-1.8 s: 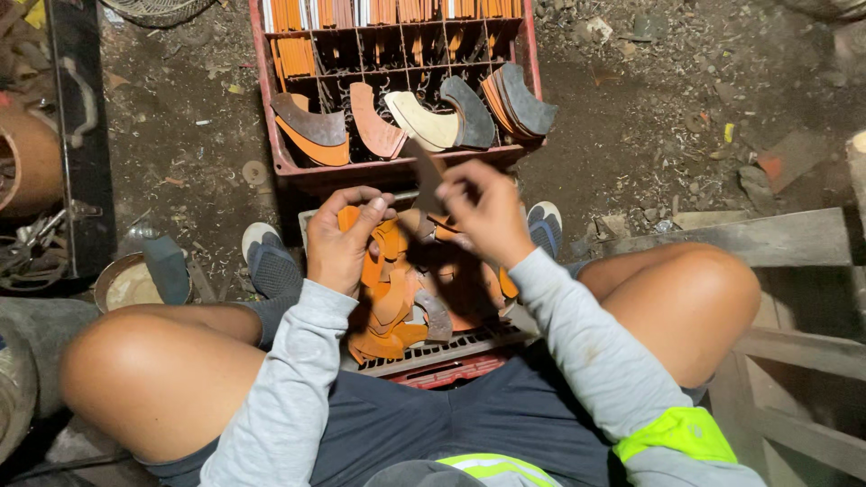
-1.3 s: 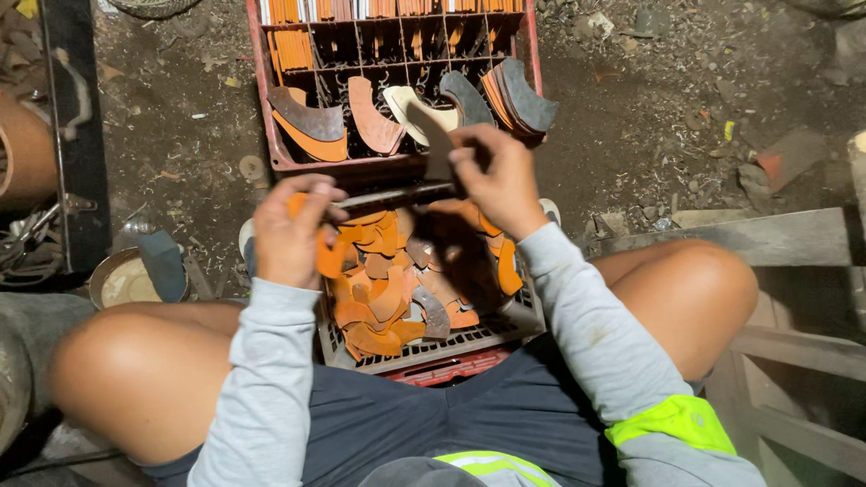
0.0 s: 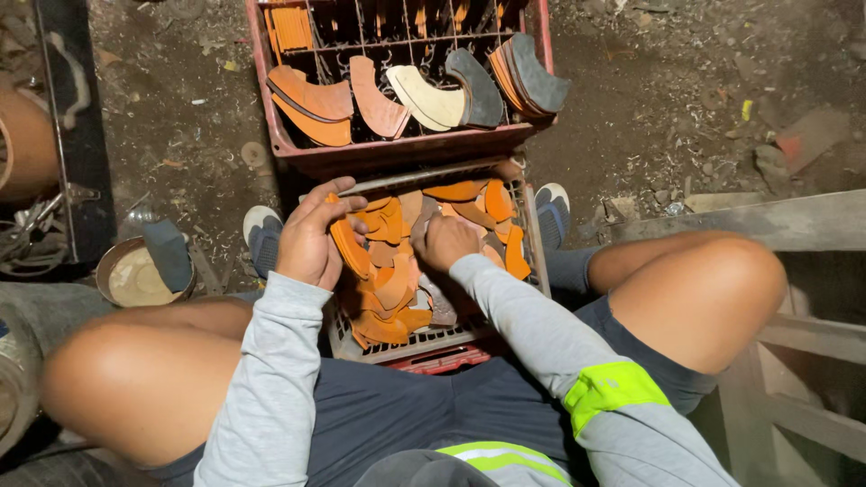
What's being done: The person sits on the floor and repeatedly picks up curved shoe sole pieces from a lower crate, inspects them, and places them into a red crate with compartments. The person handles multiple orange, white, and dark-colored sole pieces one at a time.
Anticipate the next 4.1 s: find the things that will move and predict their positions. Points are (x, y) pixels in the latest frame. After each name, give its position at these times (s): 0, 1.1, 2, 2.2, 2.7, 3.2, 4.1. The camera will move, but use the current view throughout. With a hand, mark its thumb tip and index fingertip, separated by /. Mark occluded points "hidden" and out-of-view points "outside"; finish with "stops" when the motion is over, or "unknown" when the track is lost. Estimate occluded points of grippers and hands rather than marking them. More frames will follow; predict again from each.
small bunch of orange sole pieces: (346, 241) (413, 263) (385, 250) (382, 251) (381, 248) (381, 247) (296, 221)
brown sole piece with orange edge: hidden (426, 256) (395, 222) (413, 217) (391, 234) (393, 230) (311, 206)
left hand: (341, 205)/(349, 182) (413, 233)/(417, 217) (371, 201)/(387, 186) (367, 203)/(384, 191) (370, 205)/(381, 192) (372, 203)/(383, 187) (268, 181)/(276, 159)
right hand: (417, 242)/(440, 229) (425, 231)/(427, 237) (416, 249)/(412, 235) (444, 219)/(428, 215) (408, 262)/(404, 235) (408, 261)/(405, 236) (455, 195)/(464, 196)

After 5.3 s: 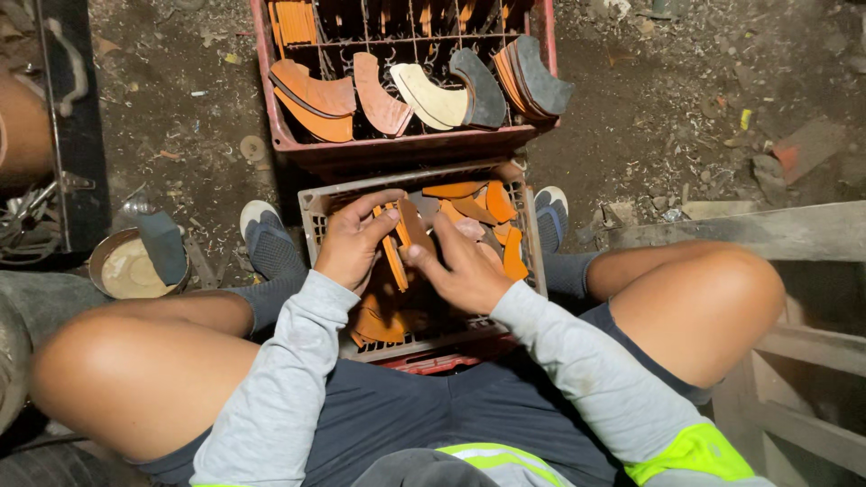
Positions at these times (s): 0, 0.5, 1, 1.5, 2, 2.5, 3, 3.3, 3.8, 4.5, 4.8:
small bunch of orange sole pieces: (391, 253) (387, 254) (387, 249) (389, 246) (391, 246) (391, 243) (387, 243) (387, 239) (374, 250) (384, 272) (380, 268)
tan curved sole piece: (414, 227) (404, 238) (416, 218) (416, 220) (417, 218) (413, 222) (387, 134) (370, 78) (431, 161) (405, 221) (416, 210)
pink curved sole piece: (377, 97) (377, 97) (377, 97) (377, 97) (377, 97) (377, 97) (364, 75) (357, 87) (426, 163) (402, 224) (412, 213)
left hand: (394, 213)/(403, 195) (391, 212)/(400, 199) (381, 212)/(384, 199) (379, 211)/(379, 203) (378, 210)/(380, 204) (375, 209)/(374, 205) (374, 210)/(375, 205) (376, 207)/(376, 202) (369, 206)/(384, 200) (384, 196)/(405, 203) (379, 195)/(395, 182)
right hand: (414, 252)/(427, 232) (414, 263)/(411, 238) (429, 248)/(426, 228) (433, 240)/(426, 224) (434, 234)/(428, 223) (425, 244)/(420, 229) (365, 116)/(382, 88) (376, 107)/(388, 83) (444, 195)/(446, 170) (420, 261)/(416, 223) (435, 251)/(428, 218)

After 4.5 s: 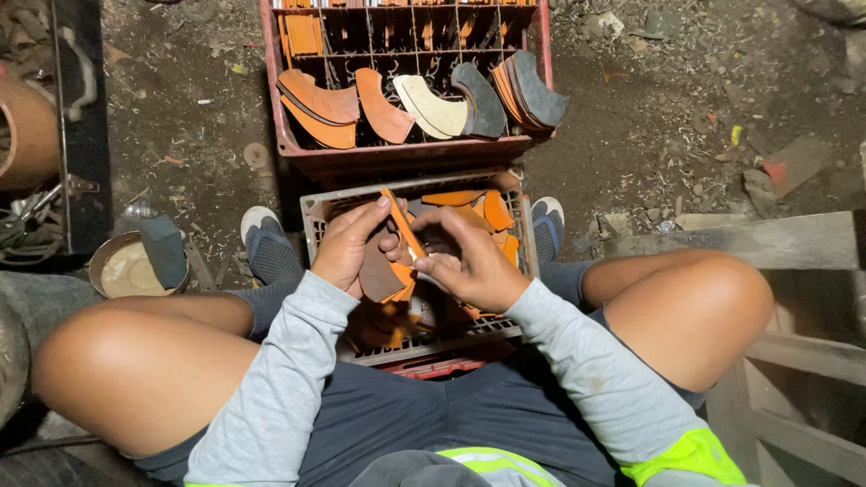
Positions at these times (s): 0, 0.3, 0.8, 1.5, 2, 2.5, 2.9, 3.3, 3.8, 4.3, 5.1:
small bunch of orange sole pieces: (382, 275) (378, 271) (375, 275) (382, 284) (381, 286) (384, 287) (378, 282) (372, 286) (371, 289) (362, 258) (294, 219)
tan curved sole piece: (403, 225) (413, 213) (537, 67) (526, 84) hidden hidden hidden hidden hidden hidden hidden
pink curved sole piece: (401, 226) (411, 216) (532, 71) hidden hidden hidden hidden hidden hidden hidden hidden
thick stack of orange-edged sole pieces: (528, 92) (528, 92) (528, 92) (519, 95) (513, 112) (417, 224) (405, 227) (386, 226) (377, 233) (367, 206) (374, 45)
left hand: (382, 200)/(402, 207) (378, 199)/(393, 187) (386, 207)/(398, 202) (407, 225)/(413, 225) (404, 214)/(414, 214) (383, 192)/(413, 198) (375, 195)/(393, 203) (351, 190)/(375, 200) (348, 201)/(363, 182) (333, 171)/(348, 165) (261, 112)/(285, 114)
right hand: (417, 262)/(414, 226) (433, 253)/(425, 221) (544, 115)/(549, 82) (523, 141)/(549, 85) (510, 163)/(524, 120) (422, 271)/(412, 196) (409, 270)/(399, 180) (387, 240)/(396, 207) (406, 224)/(394, 211) (388, 245)/(384, 172) (370, 41)/(414, 35)

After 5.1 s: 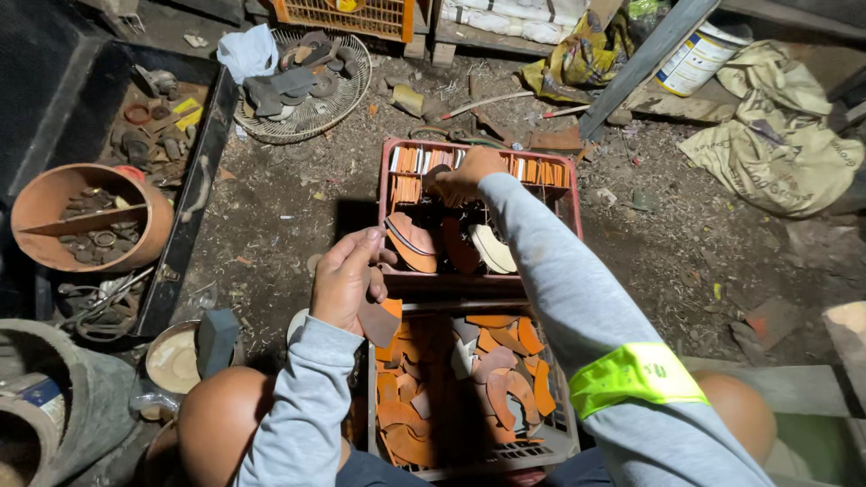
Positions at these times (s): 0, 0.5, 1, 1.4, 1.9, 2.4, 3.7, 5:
small bunch of orange sole pieces: (377, 321) (371, 326) (374, 327) (376, 327) (432, 360) (459, 358) (400, 309) (444, 358)
left hand: (371, 234)/(383, 236) (371, 241)/(381, 236) (378, 243)/(386, 238) (373, 244)/(383, 244) (436, 279)/(449, 289) (438, 279)/(468, 295) (425, 301)/(429, 303) (437, 311)/(456, 310)
right hand: (437, 181)/(469, 179) (427, 183)/(451, 164) (423, 181)/(458, 156) (452, 178)/(457, 175) (496, 392)/(497, 378) (487, 410)/(500, 335) (458, 333)/(473, 315) (482, 389)/(487, 366)

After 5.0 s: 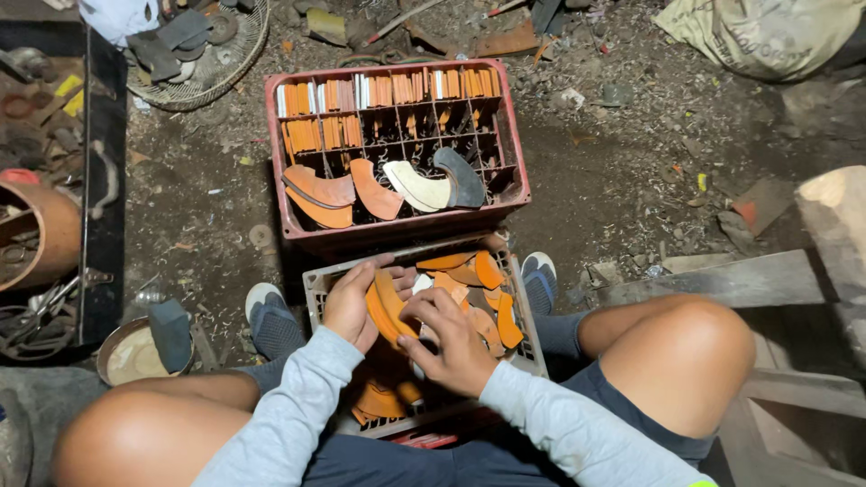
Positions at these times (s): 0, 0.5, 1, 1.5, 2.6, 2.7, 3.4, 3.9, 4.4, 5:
small bunch of orange sole pieces: (383, 311) (384, 309) (383, 313) (374, 320) (364, 318) (364, 317) (374, 325) (365, 325) (308, 300) (334, 293)
mauve-brown curved sole piece: (392, 300) (396, 297) (405, 286) (411, 282) (387, 288) (385, 289) (401, 291) (501, 152) (490, 162) (485, 161)
left hand: (366, 266)/(390, 261) (377, 262)/(395, 255) (375, 260)/(392, 253) (380, 262)/(393, 265) (360, 252)/(377, 249) (363, 252)/(377, 250) (384, 262)/(389, 245) (377, 256)/(389, 251) (301, 233)/(312, 229) (318, 236)/(338, 238)
right hand: (406, 339)/(407, 315) (405, 332)/(407, 306) (428, 311)/(419, 293) (437, 293)/(433, 281) (407, 331)/(415, 309) (405, 332)/(415, 312) (410, 318)/(420, 307) (508, 184)/(516, 161) (508, 181)/(512, 159) (454, 187)/(484, 177)

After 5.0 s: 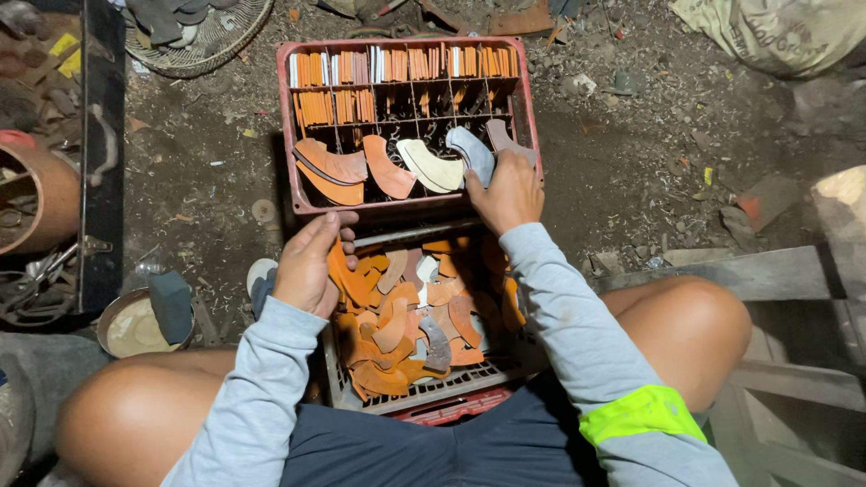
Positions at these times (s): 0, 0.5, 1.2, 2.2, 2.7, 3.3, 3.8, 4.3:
small bunch of orange sole pieces: (346, 275) (336, 278) (307, 303) hidden hidden (373, 284) (384, 266) (381, 297)
dark sole piece with orange edge: hidden hidden hidden hidden (375, 308) (401, 271) (423, 248) (412, 244)
left hand: (332, 216)/(352, 220) (323, 214)/(339, 216) (341, 238)/(347, 235) (323, 241)/(324, 237) (331, 244)/(329, 241) (382, 253)/(378, 241) (395, 241)/(397, 236) (402, 231)/(413, 233)
right hand: (469, 173)/(500, 163) (485, 166)/(510, 163) (402, 327)/(382, 310) (335, 306)/(351, 303) (399, 299)/(406, 296) (435, 317)/(422, 300) (428, 282)/(437, 257) (489, 180)/(505, 164)

